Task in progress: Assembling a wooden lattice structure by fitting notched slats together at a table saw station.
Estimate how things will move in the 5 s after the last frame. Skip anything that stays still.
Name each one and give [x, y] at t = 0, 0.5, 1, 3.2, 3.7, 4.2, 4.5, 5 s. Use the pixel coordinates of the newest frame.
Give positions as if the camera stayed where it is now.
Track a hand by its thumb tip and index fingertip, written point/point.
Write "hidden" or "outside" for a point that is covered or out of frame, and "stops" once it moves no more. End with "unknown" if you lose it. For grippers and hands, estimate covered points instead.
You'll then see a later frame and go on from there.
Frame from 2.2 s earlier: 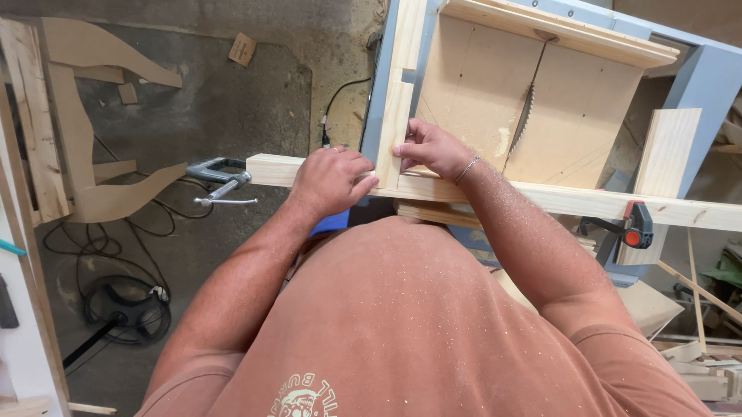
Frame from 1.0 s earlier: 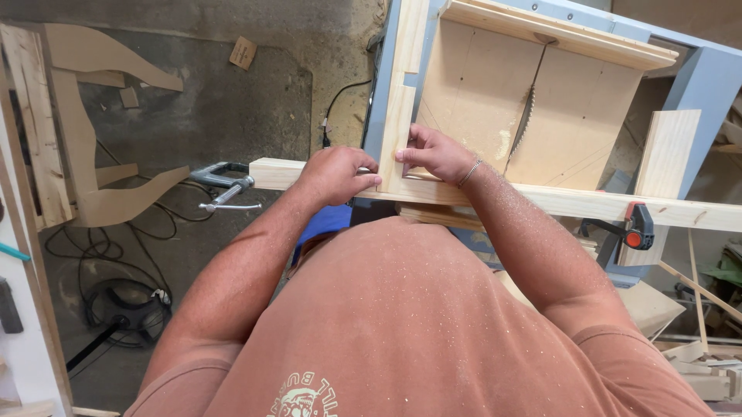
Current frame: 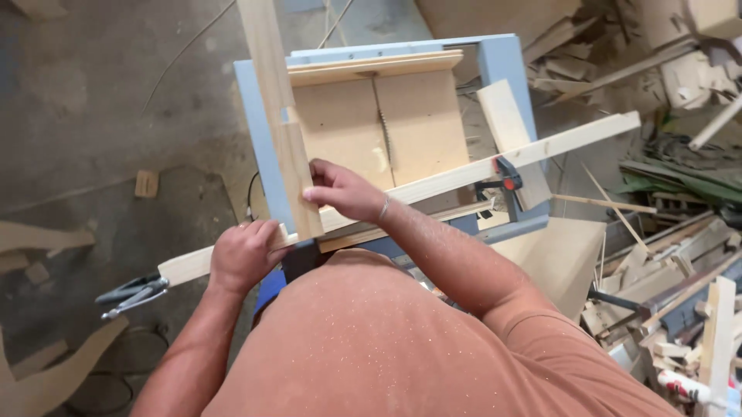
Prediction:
notched wooden slat: [281, 116] [345, 157] [239, 322] outside outside outside outside hidden
left hand: [286, 251]/[275, 228] [333, 287]/[307, 249] [287, 343]/[267, 321] outside outside outside outside outside
right hand: [305, 193]/[302, 183] [396, 233]/[392, 202] [479, 407]/[426, 413] [199, 363]/[200, 343] unknown

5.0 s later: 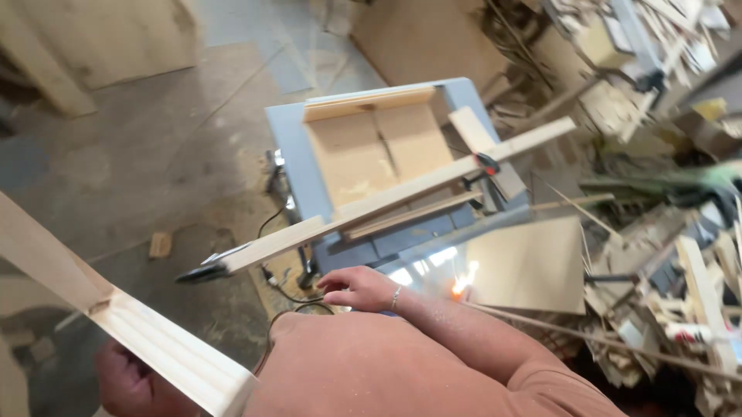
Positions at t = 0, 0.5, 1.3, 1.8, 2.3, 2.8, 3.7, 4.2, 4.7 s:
wooden slat cross: [99, 303] [409, 154] [547, 117] [471, 99] [461, 108] [448, 106] [444, 106] [437, 108] [434, 104]
left hand: [143, 332]/[146, 341] [418, 189]/[416, 183] [410, 203]/[400, 190] [413, 201]/[403, 187] [371, 177]/[347, 178] [335, 172]/[324, 184] [350, 187]/[336, 197] [351, 188]/[342, 195] [361, 179]/[343, 191]
right hand: [328, 299]/[318, 287] [431, 245]/[408, 223] [519, 163]/[514, 153] [481, 145]/[473, 138] [462, 150]/[452, 144] [453, 149]/[446, 142] [454, 142]/[445, 142] [446, 149]/[443, 146] [442, 142]/[431, 139]

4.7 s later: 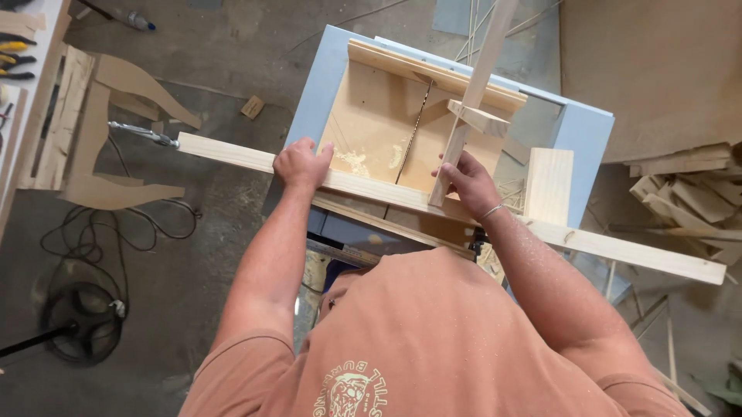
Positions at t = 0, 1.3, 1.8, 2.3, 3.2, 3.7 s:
wooden slat cross: [468, 114] [467, 114] [467, 114] [486, 117] [486, 117] [478, 116]
right hand: [444, 165]/[443, 154] [441, 176]/[442, 166] [441, 175]/[442, 167] [457, 178]/[459, 173] [453, 177]/[455, 167] [445, 176]/[448, 171]

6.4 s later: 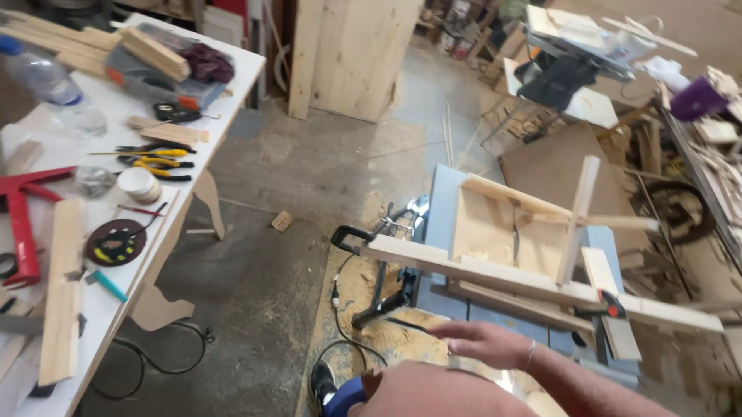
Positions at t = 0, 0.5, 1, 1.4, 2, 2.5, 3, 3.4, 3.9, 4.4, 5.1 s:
wooden slat cross: [579, 220] [579, 220] [579, 220] [579, 220] [579, 220] [579, 220] [563, 222] [566, 221] [570, 218] [564, 216] [576, 222]
wooden slat cross: hidden hidden [345, 273] [700, 333] [701, 317] [714, 280] [709, 261] [696, 259] [699, 255] [683, 252] [674, 251]
right hand: [447, 344]/[429, 331] [494, 407]/[486, 400] [556, 396]/[534, 369] [705, 393]/[673, 351] [648, 353]/[641, 344] [704, 311]/[685, 310] [699, 303]/[696, 302] [684, 300]/[676, 302] [688, 300]/[678, 300] [675, 297]/[669, 293] [670, 295]/[661, 290]

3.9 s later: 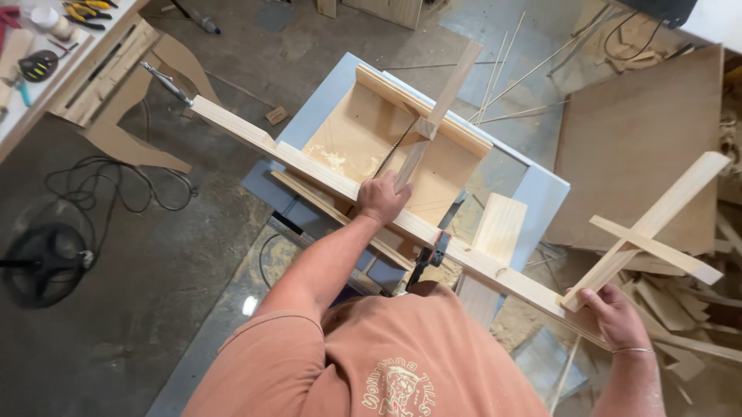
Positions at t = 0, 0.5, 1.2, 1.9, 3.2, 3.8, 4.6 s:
wooden slat cross: [427, 129] [429, 127] [443, 138] [440, 141] [441, 141] [440, 141] [444, 133]
wooden slat cross: [636, 237] [624, 230] [608, 224] [607, 225] [604, 231] [600, 231] [596, 226]
left hand: [410, 184]/[395, 188] [417, 185]/[396, 188] [429, 196]/[408, 196] [427, 196]/[407, 193] [429, 196]/[408, 193] [427, 194]/[409, 189] [427, 189]/[410, 189]
right hand: [582, 290]/[575, 289] [575, 284]/[575, 278] [566, 279]/[565, 270] [565, 280]/[565, 270] [568, 282]/[570, 281] [569, 284]/[569, 281] [567, 280]/[562, 284]

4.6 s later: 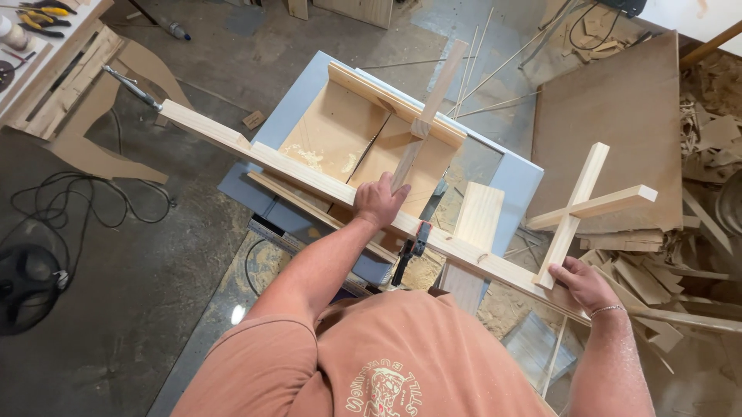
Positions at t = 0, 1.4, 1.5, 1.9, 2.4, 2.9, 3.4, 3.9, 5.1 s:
wooden slat cross: [574, 211] [693, 265] [677, 265] [662, 262] [672, 275] [679, 267] [589, 239] [581, 239] [577, 236]
left hand: [408, 185]/[392, 186] [409, 185]/[387, 187] [408, 186]/[386, 186] [409, 190]/[389, 189] [408, 194]/[387, 193] [409, 191]/[389, 194] [403, 202]/[393, 201] [398, 201]/[396, 199] [396, 196]/[394, 192]
right hand: [550, 265]/[546, 269] [631, 303]/[644, 313] [624, 307]/[633, 315] [630, 315]/[638, 320] [633, 328]/[640, 335] [602, 290]/[621, 291] [556, 269]/[569, 277] stops

